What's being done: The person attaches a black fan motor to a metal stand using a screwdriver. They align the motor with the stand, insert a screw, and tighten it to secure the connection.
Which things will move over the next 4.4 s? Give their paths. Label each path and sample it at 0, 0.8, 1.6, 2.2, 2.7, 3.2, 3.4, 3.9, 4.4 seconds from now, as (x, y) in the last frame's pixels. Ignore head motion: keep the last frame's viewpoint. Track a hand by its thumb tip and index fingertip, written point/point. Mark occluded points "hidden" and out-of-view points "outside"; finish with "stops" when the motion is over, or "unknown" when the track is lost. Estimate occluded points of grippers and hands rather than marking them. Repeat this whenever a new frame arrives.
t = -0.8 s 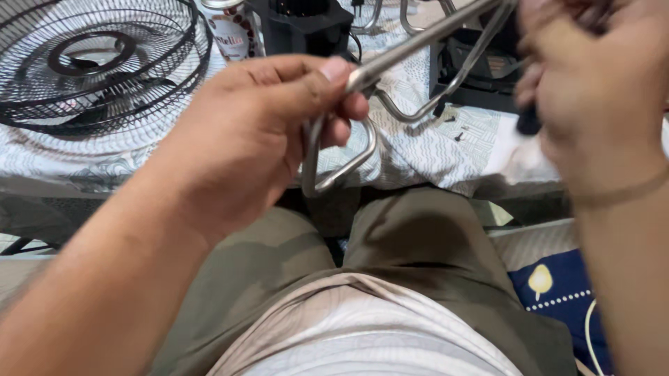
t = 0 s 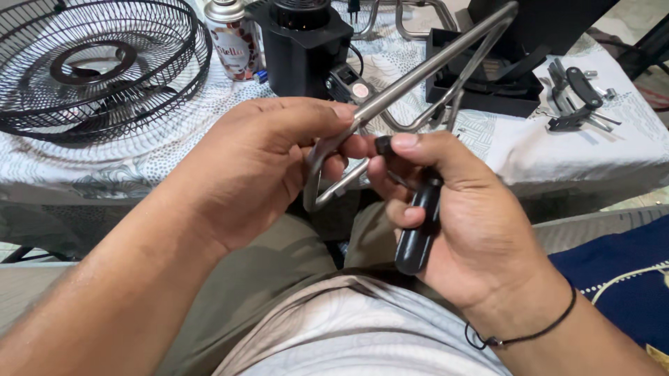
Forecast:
black-handled screwdriver: (431, 183) (411, 195) (427, 190) (456, 206) (453, 205) (450, 207) (450, 208) (442, 208) (428, 226)
small black plastic clip: (385, 145) (369, 127) (361, 133) (363, 129) (364, 132) (362, 135) (362, 135) (360, 139) (353, 147)
left hand: (335, 110)/(358, 126) (345, 110)/(360, 114) (353, 106)/(361, 113) (351, 101)/(363, 112) (355, 108)/(365, 110) (354, 112)/(362, 118) (354, 112)/(362, 118) (352, 115)/(358, 122) (348, 122)/(353, 129)
right hand: (406, 139)/(388, 145) (392, 128)/(375, 132) (387, 162)/(378, 160) (460, 226)/(443, 184) (460, 223)/(446, 187) (458, 227)/(450, 188) (457, 224)/(450, 191) (448, 225)/(437, 198) (457, 220)/(434, 234)

